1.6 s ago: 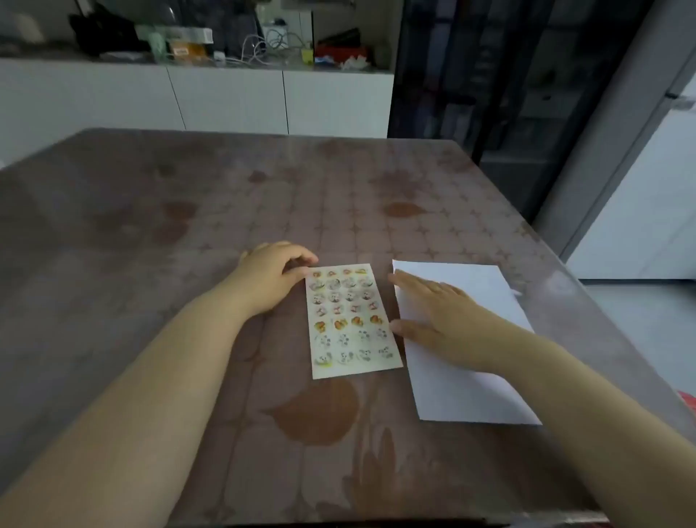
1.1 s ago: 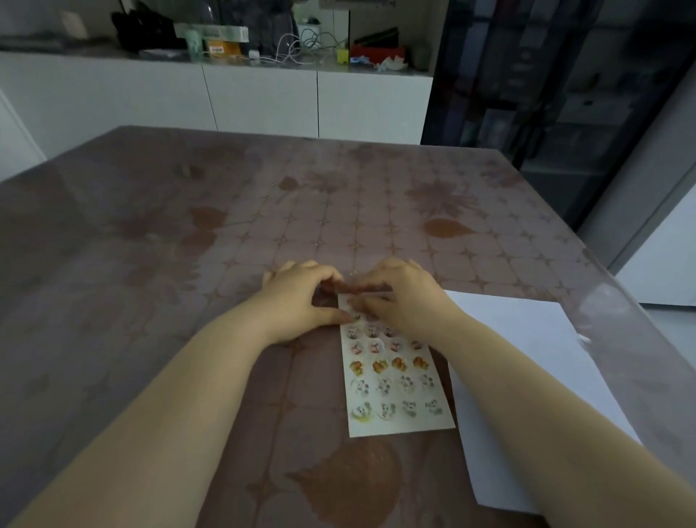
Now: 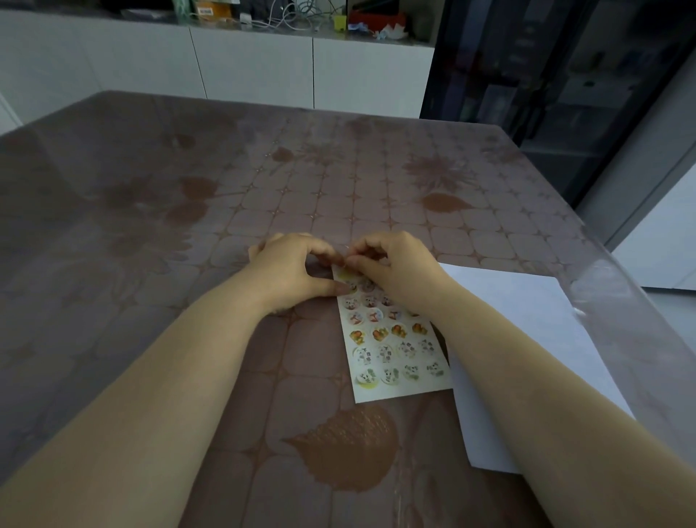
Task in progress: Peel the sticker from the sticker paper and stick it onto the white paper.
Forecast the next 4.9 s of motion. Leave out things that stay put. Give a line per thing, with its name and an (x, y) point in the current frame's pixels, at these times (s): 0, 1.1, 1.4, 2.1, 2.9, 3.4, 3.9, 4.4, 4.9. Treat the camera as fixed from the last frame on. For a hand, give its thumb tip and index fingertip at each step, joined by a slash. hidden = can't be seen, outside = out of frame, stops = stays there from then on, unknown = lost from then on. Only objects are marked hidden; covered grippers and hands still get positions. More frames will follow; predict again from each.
small orange sticker: (346, 269) (461, 275) (453, 276) stops
small orange sticker: (372, 278) (372, 278) (372, 278) (372, 278) (393, 270) (491, 279) (482, 279) (477, 281) hidden
left hand: (360, 288)/(348, 268) (359, 282)/(363, 263) (360, 286)/(362, 260) (362, 259)/(375, 232) (369, 270)/(374, 245) (366, 272)/(376, 254) (365, 273)/(374, 256) (362, 275)/(374, 258) (378, 273)/(384, 234)
right hand: (348, 256)/(344, 262) (453, 278)/(453, 263) (443, 275)/(450, 261) (446, 254)/(448, 263) (384, 250)/(380, 259) (482, 280)/(481, 273) (472, 273)/(473, 279) (464, 275)/(484, 255) (445, 262)/(449, 261)

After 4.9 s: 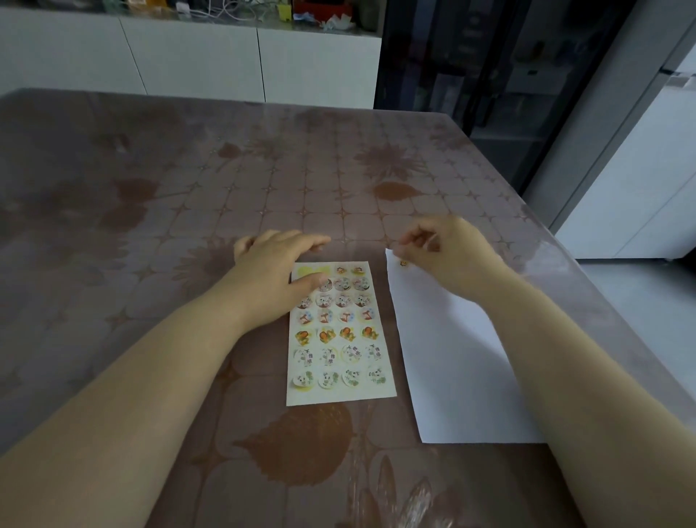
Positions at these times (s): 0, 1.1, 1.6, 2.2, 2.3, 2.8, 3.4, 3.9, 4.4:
sticker sheet: (338, 328) (341, 327) (355, 327) (354, 332) (355, 332) (352, 331) (332, 323) (321, 333) (326, 334)
small orange sticker: (340, 270) (340, 270) (335, 267) (327, 273) (326, 273) (320, 276) (463, 265) (451, 265) (452, 267)
left hand: (330, 265)/(333, 225) (337, 272)/(337, 247) (340, 279)/(334, 245) (330, 253)/(332, 262) (330, 253)/(330, 261) (322, 254)/(324, 263) (317, 239)/(324, 247) (319, 244)/(331, 254) (332, 255)/(337, 255)
right hand: (395, 249)/(399, 248) (344, 242)/(346, 253) (337, 254)/(333, 258) (330, 276)/(335, 251) (330, 278)/(332, 252) (328, 277)/(317, 251) (457, 266)/(458, 262) (444, 261)/(445, 254) (437, 244)/(440, 248)

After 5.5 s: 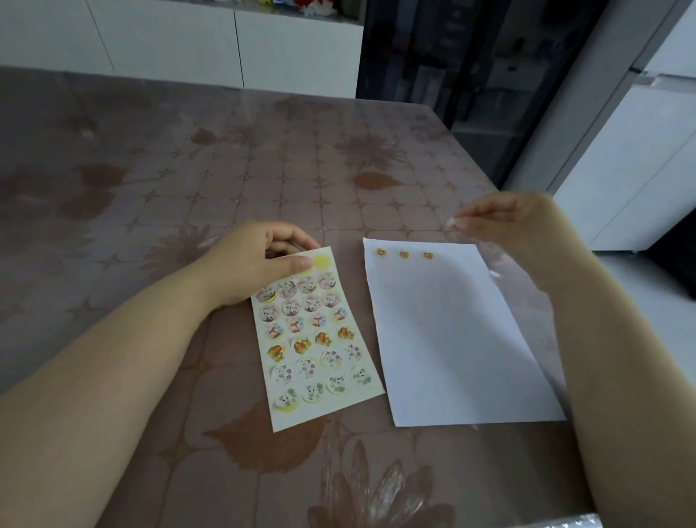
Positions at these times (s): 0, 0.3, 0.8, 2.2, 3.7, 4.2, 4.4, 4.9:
sticker sheet: (310, 333) (309, 334) (308, 334) (322, 317) (316, 320) (317, 319) stops
small orange sticker: (451, 223) (462, 246) (461, 253) (455, 259) stops
round cartoon sticker: hidden hidden hidden (283, 270) (400, 257) (387, 273) stops
left hand: (316, 259)/(324, 250) (314, 259)/(323, 251) (312, 259)/(322, 250) (289, 233)/(302, 222) (291, 286)/(302, 239) (290, 284)/(299, 247) (290, 283)/(299, 246) (290, 279)/(290, 255)
right hand: (451, 223)/(452, 219) (459, 240)/(458, 240) (456, 251)/(453, 250) (323, 258)/(341, 242) (395, 257)/(394, 257) (379, 271)/(378, 265) (377, 272)/(376, 266) (374, 267)/(390, 263)

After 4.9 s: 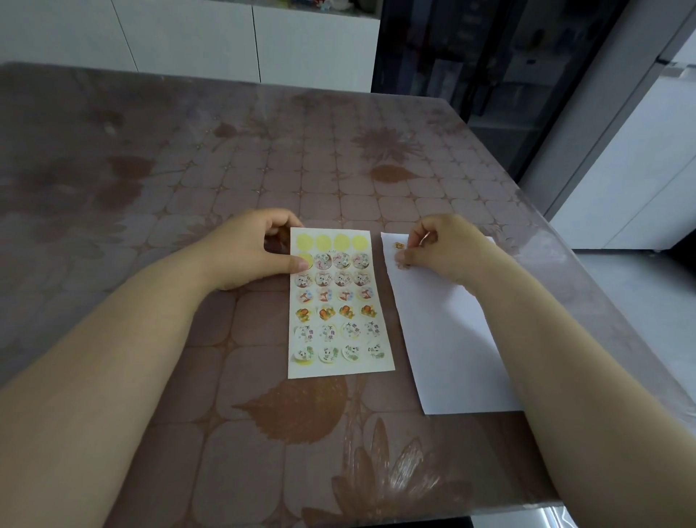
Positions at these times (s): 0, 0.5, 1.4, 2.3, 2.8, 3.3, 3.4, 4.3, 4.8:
sticker sheet: (337, 300) (325, 293) (331, 295) (336, 295) (335, 297) (336, 293) (337, 293) (341, 290) (334, 284)
round cartoon sticker: (323, 261) (323, 261) (323, 261) (353, 212) (442, 249) (435, 260) (432, 262) hidden hidden
left hand: (311, 267)/(311, 243) (312, 252)/(318, 223) (310, 227)/(319, 198) (316, 243)/(324, 188) (317, 245)/(332, 187) (318, 241)/(331, 183) (320, 241)/(334, 185) (322, 235)/(335, 172) (338, 214)/(328, 153)
right hand: (392, 257)/(408, 253) (359, 216)/(353, 192) (309, 262)/(310, 231) (361, 208)/(356, 208) (438, 257)/(436, 246) (427, 253)/(425, 261) (426, 255)/(424, 262) (372, 242)/(368, 233) (332, 244)/(336, 225)

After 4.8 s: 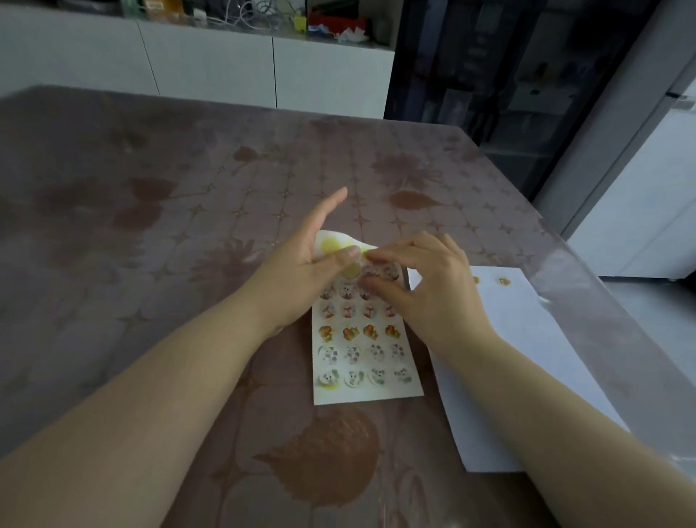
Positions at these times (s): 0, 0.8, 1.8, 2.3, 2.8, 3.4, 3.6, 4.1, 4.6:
sticker sheet: (360, 320) (362, 327) (357, 331) (359, 331) (359, 330) (355, 322) (349, 321) (345, 319) (354, 326)
round cartoon sticker: (370, 270) (382, 262) (489, 293) (481, 299) hidden hidden hidden (479, 299) (479, 299)
round cartoon sticker: (390, 271) (390, 271) (390, 271) (390, 271) (390, 271) (382, 271) (409, 260) (515, 303) (510, 302)
left hand: (368, 247)/(357, 184) (358, 256)/(350, 190) (355, 263)/(357, 197) (357, 262)/(358, 196) (353, 256)/(368, 198) (346, 251)/(354, 193) (341, 252)/(349, 191) (345, 246)/(342, 197) (349, 263)/(353, 200)
right hand: (359, 277)/(362, 256) (381, 254)/(378, 257) (484, 285)/(479, 288) (471, 293)/(483, 274) (386, 285)/(385, 267) (379, 271)/(383, 267) (403, 256)/(406, 252) (503, 299)/(511, 272) (501, 300)/(524, 279)

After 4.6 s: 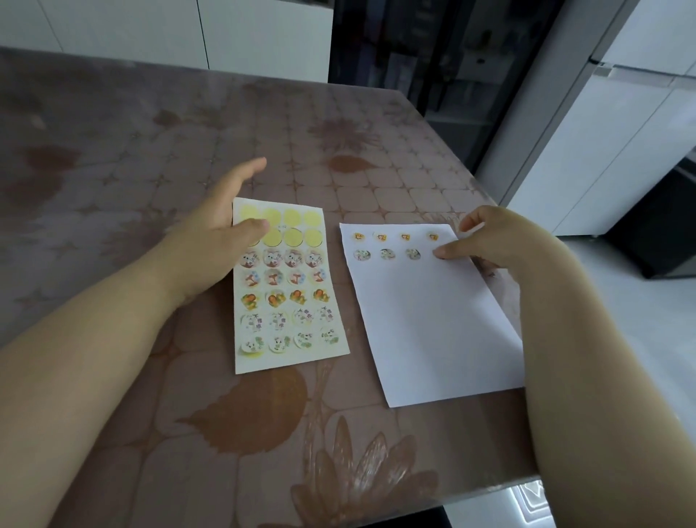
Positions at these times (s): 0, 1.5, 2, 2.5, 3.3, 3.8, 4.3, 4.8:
sticker sheet: (286, 285) (308, 288) (306, 290) (290, 276) (295, 278) (301, 282) (302, 281) (293, 279)
round pink cartoon sticker: (249, 259) (264, 260) (273, 254) (378, 268) (367, 273) stops
round pink cartoon sticker: (272, 258) (272, 258) (272, 258) (272, 258) (272, 258) (272, 258) (284, 257) (389, 256)
left hand: (274, 221)/(275, 156) (268, 256)/(287, 171) (273, 289)/(288, 175) (256, 259)/(269, 166) (261, 261)/(273, 168) (273, 258)/(267, 170) (278, 252)/(276, 189) (272, 249)/(270, 163)
right hand: (432, 253)/(453, 232) (269, 258)/(269, 256) (274, 253)/(274, 255) (367, 271)/(377, 273) (356, 270)/(380, 245) (289, 248)/(291, 227) (287, 252)/(288, 244) (383, 255)/(387, 254)

